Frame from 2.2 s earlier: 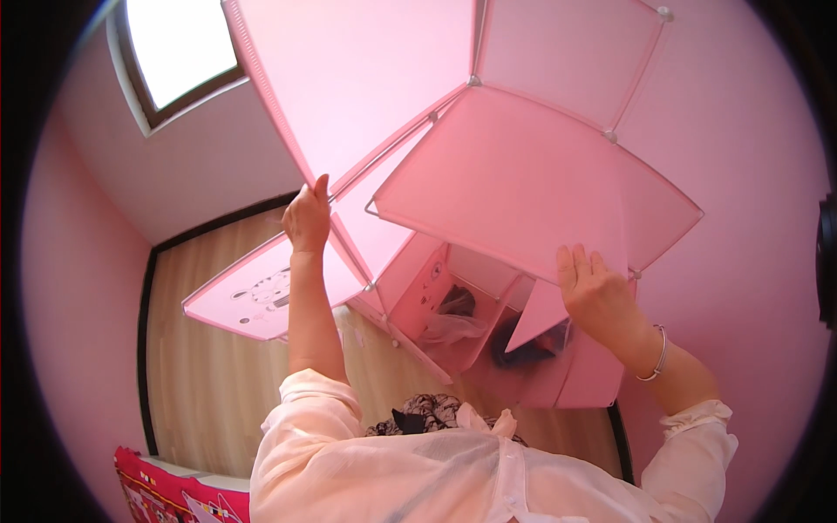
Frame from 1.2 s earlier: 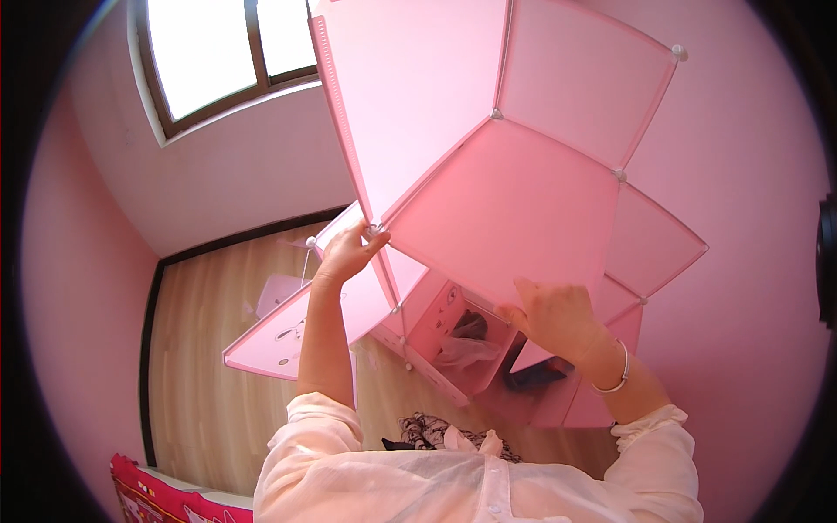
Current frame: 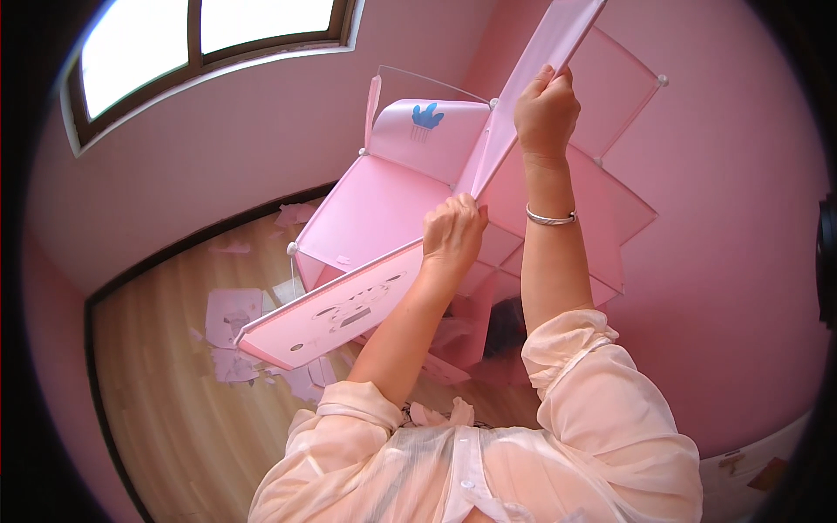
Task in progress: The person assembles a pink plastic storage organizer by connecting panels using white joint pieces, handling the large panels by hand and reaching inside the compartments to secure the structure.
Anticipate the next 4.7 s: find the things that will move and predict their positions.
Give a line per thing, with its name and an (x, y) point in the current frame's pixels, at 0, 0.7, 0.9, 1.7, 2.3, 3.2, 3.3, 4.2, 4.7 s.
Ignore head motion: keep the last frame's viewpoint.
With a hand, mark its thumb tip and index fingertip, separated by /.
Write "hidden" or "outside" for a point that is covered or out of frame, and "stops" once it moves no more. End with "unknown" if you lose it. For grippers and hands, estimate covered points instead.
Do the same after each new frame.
large plain pink panel: (526, 81) (534, 111) (517, 119) (519, 158) (519, 158) (519, 158) (519, 158) (519, 158) (568, 86)
pink door panel with cartoon print: (343, 311) (343, 311) (343, 311) (385, 351) (475, 362) (449, 392) (451, 387) (492, 355) (484, 373)
left hand: (483, 208)/(464, 216) (489, 224)/(468, 235) (484, 216)/(463, 229) (367, 363)/(358, 361) (512, 422)/(506, 411) (510, 228)/(502, 220) (509, 222)/(497, 211) (466, 238)/(472, 243) (492, 266)/(477, 259)
right hand: (546, 67)/(550, 69) (565, 83)/(573, 85) (560, 77)/(558, 86) (493, 217)/(495, 213) (493, 331)/(503, 333) (477, 366)/(489, 374) (481, 359)/(494, 367) (533, 347)/(547, 352) (518, 207)/(532, 217)

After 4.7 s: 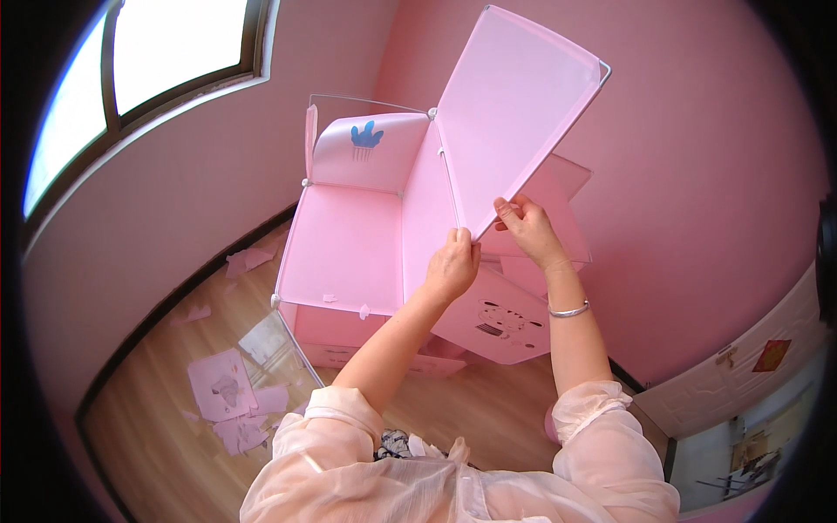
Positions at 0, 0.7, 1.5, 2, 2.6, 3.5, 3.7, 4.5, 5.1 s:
large plain pink panel: (513, 111) (522, 125) (526, 129) (518, 116) (491, 95) (482, 98) stops
left hand: (478, 245)/(465, 243) (465, 254)/(462, 249) (481, 250)/(461, 249) (484, 252)/(461, 257) (462, 257)/(445, 261) (459, 240)/(440, 256) (459, 231)/(432, 243) (536, 215)/(532, 203) (517, 213)/(509, 205)
right hand: (498, 201)/(501, 204) (467, 229)/(470, 239) (470, 220)/(476, 227) (511, 177)/(505, 195) (465, 175)/(472, 181) (591, 299)/(589, 302) (626, 326)/(622, 334) (628, 257)/(625, 261) (563, 227)/(562, 233)

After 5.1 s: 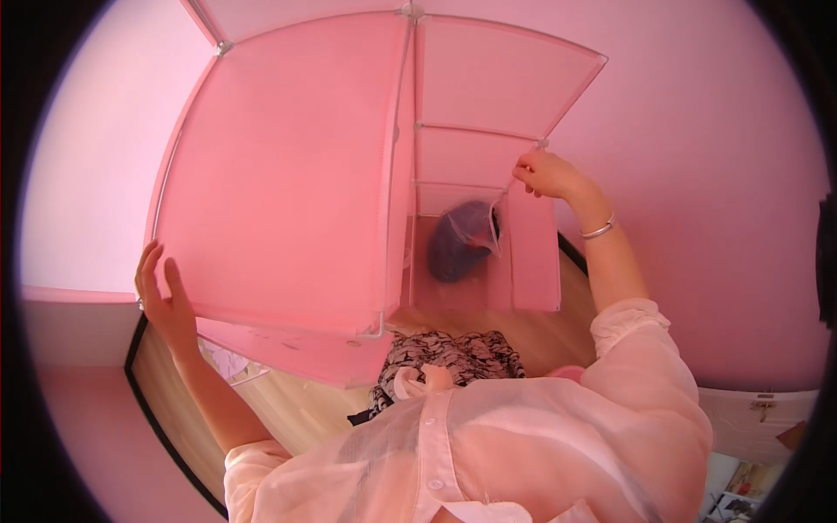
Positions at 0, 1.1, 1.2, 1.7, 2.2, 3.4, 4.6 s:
clear plastic bag of blue clothes: (463, 241) (472, 248) (470, 248) (475, 248) (472, 251) (451, 271) (366, 419)
clear plastic bag of dark clothes: hidden (384, 234) (380, 234) (379, 250) (375, 243) (367, 285) outside
left hand: (163, 264)/(157, 252) (377, 270)/(370, 258) (377, 269)/(370, 256) (377, 306)/(374, 309) (369, 254)/(351, 260) (312, 306)/(318, 300) outside/(332, 519)
right hand: (514, 174)/(520, 183) (482, 260)/(495, 255) (482, 260)/(493, 257) (505, 262)/(505, 264) (488, 264)/(480, 269) (459, 272)/(460, 282) (347, 451)/(356, 452)

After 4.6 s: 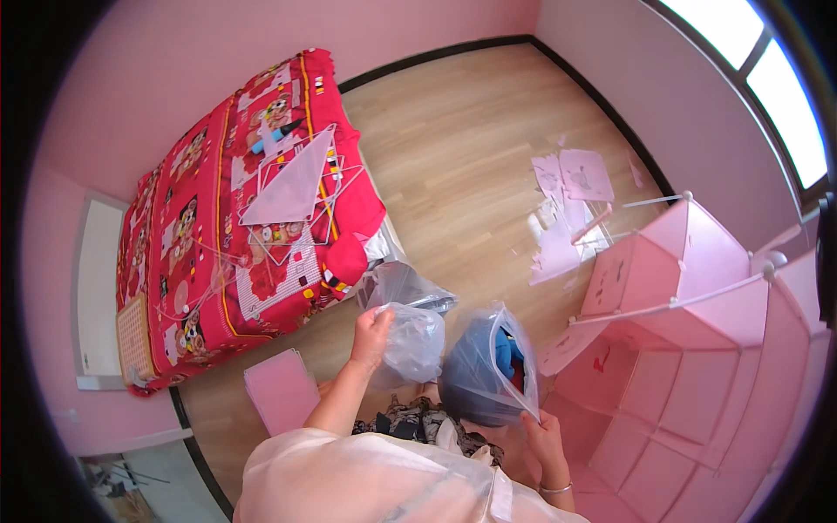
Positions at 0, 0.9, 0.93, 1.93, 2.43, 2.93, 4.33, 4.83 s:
clear plastic bag of blue clothes: (489, 370) (553, 181) (554, 176) (405, 9) (280, 19) (234, 74) hidden hidden
clear plastic bag of dark clothes: (405, 320) outside outside outside outside (228, 42) (265, 58) hidden
left hand: (390, 311)/(396, 315) (396, 112)/(403, 117) (395, 106)/(402, 111) (312, 39)/(317, 41) (251, 53)/(255, 54) (267, 84)/(270, 87) (470, 99)/(469, 103) (507, 119)/(505, 125)
right hand: (524, 413)/(521, 423) (591, 175)/(587, 181) (592, 169)/(589, 175) outside (277, 8)/(281, 11) (249, 60)/(255, 60) (301, 104)/(296, 111) (397, 146)/(392, 157)

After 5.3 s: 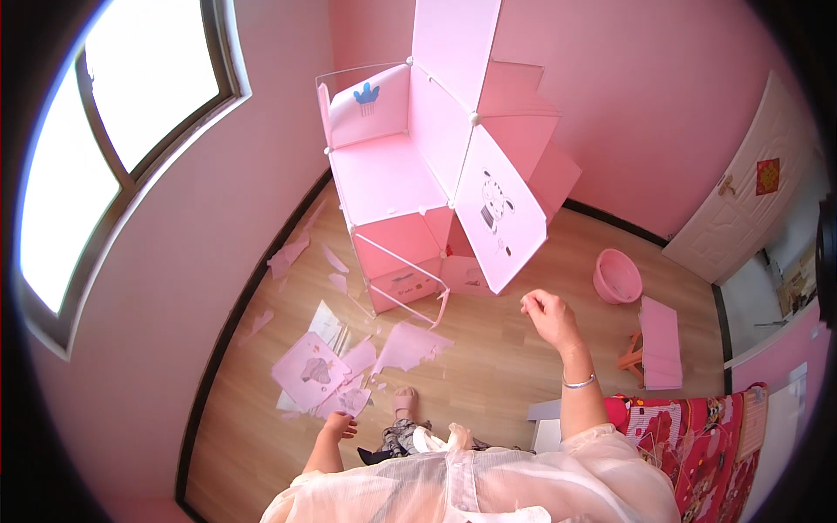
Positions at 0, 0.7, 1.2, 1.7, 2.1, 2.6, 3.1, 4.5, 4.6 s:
large plain pink panel: (455, 46) (455, 46) (472, 40) (468, 39) (462, 42) (458, 48) (465, 41) (454, 12) (454, 10)
pink door panel with cartoon print: (497, 209) (497, 209) (492, 218) (490, 219) (490, 213) (504, 216) (514, 210) (519, 235) (519, 235)
left hand: (352, 415)/(355, 416) (467, 182)/(468, 180) (525, 167)/(505, 177) (515, 166)/(505, 174) (513, 154)/(501, 165) (527, 155)/(517, 166) (515, 141)/(504, 142) (499, 138)/(487, 149) (499, 144)/(487, 154)
right hand: (528, 300)/(527, 303) (527, 140)/(531, 149) (483, 63)/(491, 77) (493, 56)/(492, 71) (497, 47)/(496, 63) (491, 46)/(491, 61) (493, 68)/(498, 83) outside/(508, 1) outside

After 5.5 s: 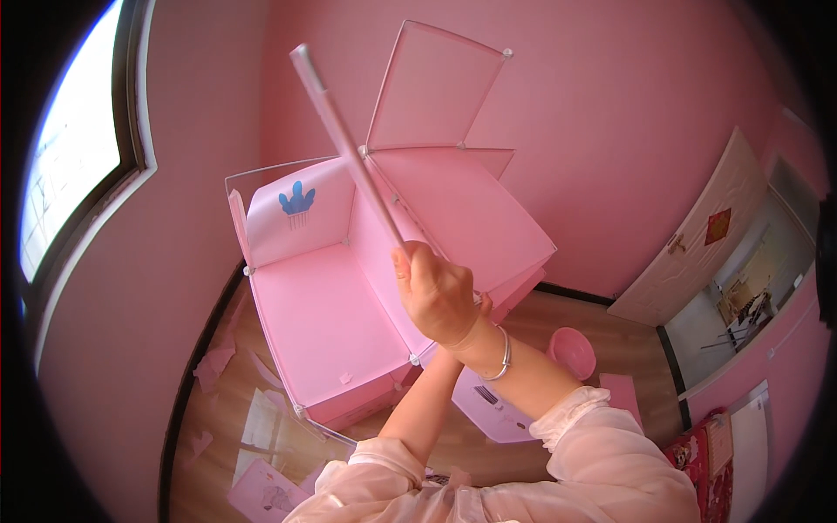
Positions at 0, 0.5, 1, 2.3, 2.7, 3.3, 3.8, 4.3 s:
large plain pink panel: (356, 163) (400, 215) (618, 357) (660, 398) (658, 383) (643, 371) (643, 371) hidden
left hand: (483, 299)/(473, 303) (422, 331)/(424, 307) (512, 337)/(521, 326) (614, 392)/(607, 395) (606, 389)/(602, 394) (600, 386)/(597, 389) (578, 288)/(573, 289) (535, 242)/(530, 242)
right hand: (397, 245)/(409, 248) (589, 245)/(577, 277) (714, 416)/(703, 408) (638, 445)/(637, 446) (637, 423)/(637, 427) (597, 449)/(594, 450) (589, 327)/(587, 332) (546, 190)/(541, 198)

